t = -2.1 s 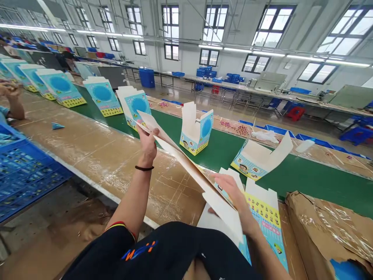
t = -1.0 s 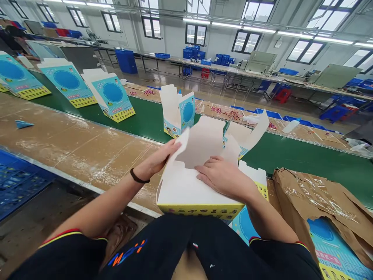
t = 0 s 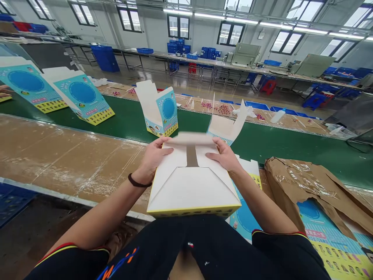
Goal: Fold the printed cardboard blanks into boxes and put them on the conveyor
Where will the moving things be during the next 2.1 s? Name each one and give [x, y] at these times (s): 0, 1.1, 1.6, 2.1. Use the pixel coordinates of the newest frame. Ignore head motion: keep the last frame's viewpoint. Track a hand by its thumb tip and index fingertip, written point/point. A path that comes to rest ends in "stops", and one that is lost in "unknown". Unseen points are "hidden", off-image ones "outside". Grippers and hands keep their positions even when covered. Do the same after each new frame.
blue and yellow printed cardboard box: [193, 177] [181, 187] [262, 135] [266, 132]
left hand: [176, 150]/[171, 144] [165, 149]/[165, 143] [149, 146]/[148, 145] [189, 197]/[187, 198]

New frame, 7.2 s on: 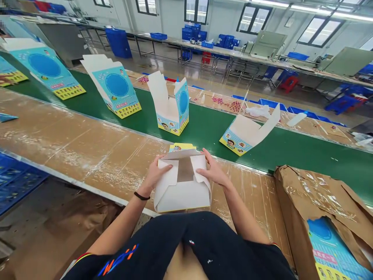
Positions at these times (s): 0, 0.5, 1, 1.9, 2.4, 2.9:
blue and yellow printed cardboard box: [183, 180] [184, 178] [185, 174] [182, 171] [166, 146] outside
left hand: [172, 165]/[166, 157] [167, 163]/[166, 168] [178, 172]/[176, 159] [165, 157]/[162, 154] unknown
right hand: [195, 171]/[200, 148] [201, 162]/[195, 166] [188, 172]/[189, 152] unknown

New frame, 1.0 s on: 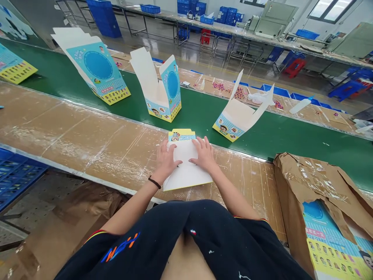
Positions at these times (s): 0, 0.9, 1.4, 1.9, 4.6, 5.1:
blue and yellow printed cardboard box: [185, 163] [183, 160] [165, 135] outside [258, 119] [258, 119]
stack of flat printed cardboard blanks: [332, 243] [332, 243] [332, 243] [332, 243] hidden [299, 231]
left hand: [179, 161]/[176, 149] [164, 147]/[162, 144] unknown

